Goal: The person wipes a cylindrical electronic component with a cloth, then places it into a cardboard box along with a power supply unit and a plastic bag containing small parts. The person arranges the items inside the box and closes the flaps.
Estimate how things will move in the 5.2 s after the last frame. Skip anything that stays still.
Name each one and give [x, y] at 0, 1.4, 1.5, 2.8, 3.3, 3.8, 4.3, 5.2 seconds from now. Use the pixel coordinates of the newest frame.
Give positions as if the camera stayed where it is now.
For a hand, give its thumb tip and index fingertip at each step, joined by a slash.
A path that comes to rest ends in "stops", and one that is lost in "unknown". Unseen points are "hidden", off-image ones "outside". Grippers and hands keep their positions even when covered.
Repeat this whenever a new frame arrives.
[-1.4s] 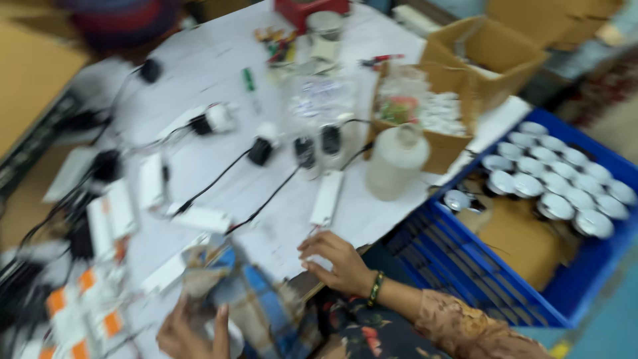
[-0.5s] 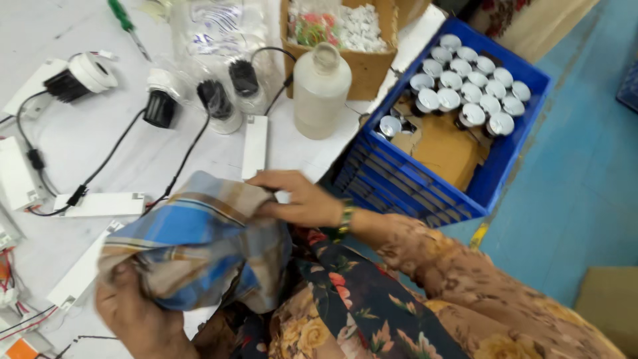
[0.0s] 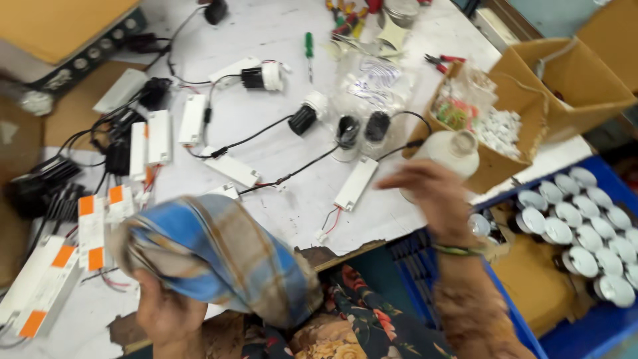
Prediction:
blue and brown plaid cloth: [219, 254] [271, 235] [279, 215] [261, 264] [271, 269] [266, 276] [265, 269] hidden
black and white cylindrical downlight: [308, 114] [271, 161] [286, 170] [270, 185] [278, 167] [266, 186] [284, 183] [284, 183]
left hand: [139, 274]/[158, 224] [260, 190]/[239, 172] [296, 213]/[269, 187] [245, 215]/[249, 204] [254, 237]/[254, 225] [241, 251]/[240, 242] [247, 250]/[244, 243] unknown
right hand: [435, 183]/[405, 171] [295, 151]/[276, 152] [296, 168]/[263, 167] [279, 186]/[255, 177] [285, 174]/[266, 170] [268, 208]/[283, 180] [337, 205]/[348, 176] [521, 117]/[543, 106]

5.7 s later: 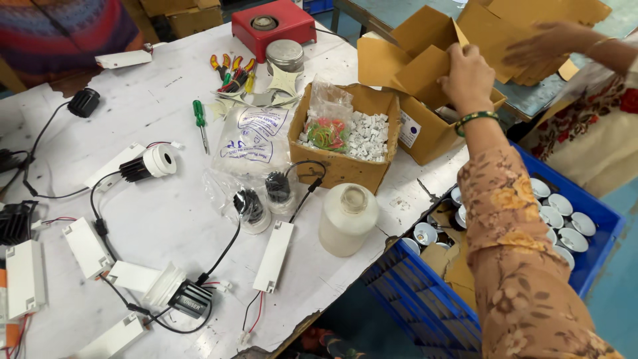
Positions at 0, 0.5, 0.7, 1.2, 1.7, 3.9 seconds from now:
small brown cardboard box with flaps: [414, 60] [452, 70] [290, 191] outside outside outside
downlight wrapped in a plastic bag: [251, 209] [251, 209] [251, 209] [251, 209] [251, 209] [181, 69]
right hand: [438, 79]/[453, 51] [494, 101]/[503, 79] [294, 267]/[293, 234] outside outside [121, 80]/[147, 45]

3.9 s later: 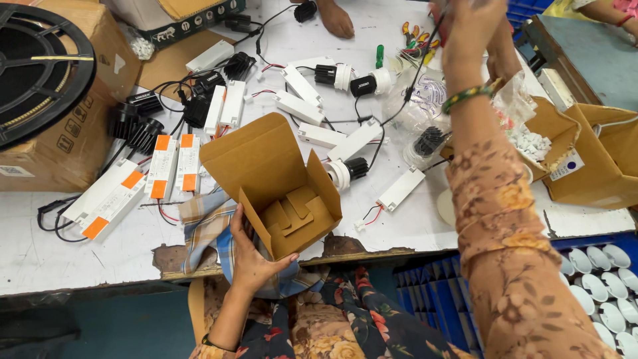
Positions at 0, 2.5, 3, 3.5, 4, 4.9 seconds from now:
small brown cardboard box with flaps: [284, 199] [290, 175] [285, 179] [294, 173] [297, 168] [302, 164]
downlight wrapped in a plastic bag: [454, 10] [531, 13] [275, 194] [287, 184] [292, 207] [289, 175]
white and orange power supply unit: [356, 141] [431, 144] [384, 172] stops
left hand: [297, 255]/[239, 204] [319, 199]/[331, 166] [260, 222]/[256, 214] [274, 210]/[274, 202] [276, 210]/[279, 200] [361, 241]/[360, 219]
right hand: outside [463, 45]/outside [288, 198]/[270, 169] [299, 188]/[286, 161] [293, 206]/[279, 185] [379, 175]/[405, 156]

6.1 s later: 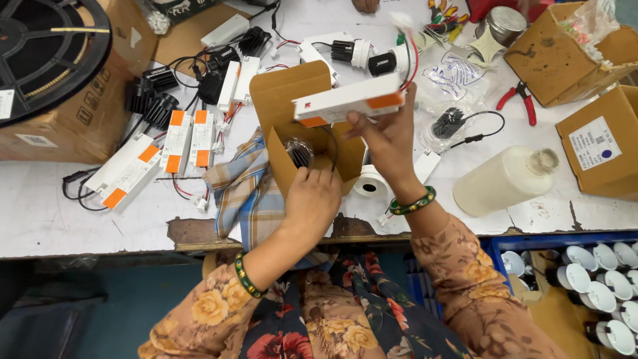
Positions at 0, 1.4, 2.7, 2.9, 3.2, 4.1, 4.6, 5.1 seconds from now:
white and orange power supply unit: [349, 102] [311, 179] [312, 163] [322, 150] [328, 140] [324, 141] [325, 144] [338, 147]
left hand: [331, 191]/[331, 182] [300, 198]/[301, 188] [305, 188]/[299, 176] [305, 190]/[299, 176] [318, 171]/[314, 150] [305, 154]/[305, 152] [307, 162]/[304, 150] [312, 157]/[316, 144]
right hand: [350, 118]/[377, 85] [320, 174]/[312, 167] [323, 160]/[307, 150] [345, 136]/[335, 122] [346, 142]/[358, 113] [350, 138]/[354, 118] [354, 133]/[352, 119] [365, 131]/[353, 122]

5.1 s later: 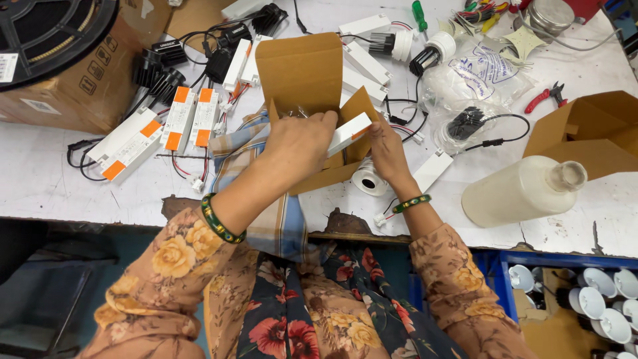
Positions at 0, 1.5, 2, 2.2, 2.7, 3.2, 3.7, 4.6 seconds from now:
small brown cardboard box with flaps: [317, 125] [289, 133] [289, 133] [289, 133] [289, 133] [289, 133] [289, 133] [276, 133]
downlight wrapped in a plastic bag: [297, 115] [297, 115] [302, 161] [303, 160] [305, 158] [310, 153] [308, 152] [288, 144]
white and orange power supply unit: [344, 135] [358, 99] [385, 106] [389, 103] [374, 108] [370, 107] [366, 107] [297, 123]
left hand: [317, 144]/[322, 131] [329, 127]/[324, 100] [300, 145]/[304, 132] [304, 140]/[320, 126] [306, 143]/[323, 127] [311, 131]/[323, 118] [308, 122]/[314, 114] [278, 164]/[273, 147]
right hand: [374, 121]/[364, 111] [345, 133]/[359, 95] [371, 132]/[375, 98] [378, 129]/[377, 99] [365, 134]/[364, 112] [364, 135]/[362, 114] [358, 137]/[361, 111] [311, 140]/[308, 114]

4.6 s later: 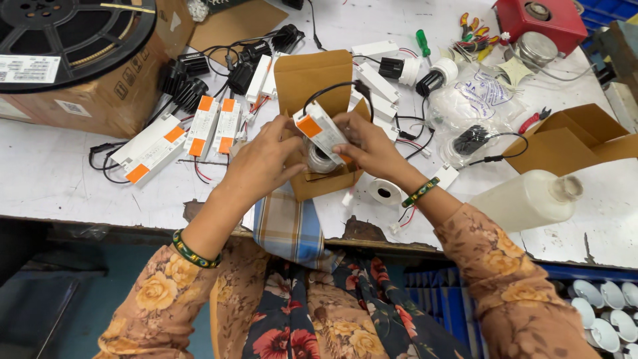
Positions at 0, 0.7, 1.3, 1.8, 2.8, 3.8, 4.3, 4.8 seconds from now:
white and orange power supply unit: [323, 133] [315, 138] [314, 154] [323, 151] [311, 148] [325, 161] [327, 172] [310, 160]
left hand: [302, 169]/[299, 153] [304, 167]/[300, 149] [304, 165]/[302, 142] [328, 173]/[331, 162] [325, 195]/[322, 172] [320, 122]/[324, 116] [319, 165]/[323, 162] [311, 182]/[307, 182]
right hand: [334, 149]/[332, 125] [334, 163]/[334, 141] [330, 170]/[326, 163] [369, 195]/[374, 173] [327, 179]/[321, 155] [345, 180]/[337, 173] [341, 190]/[333, 180] [356, 186]/[352, 171]

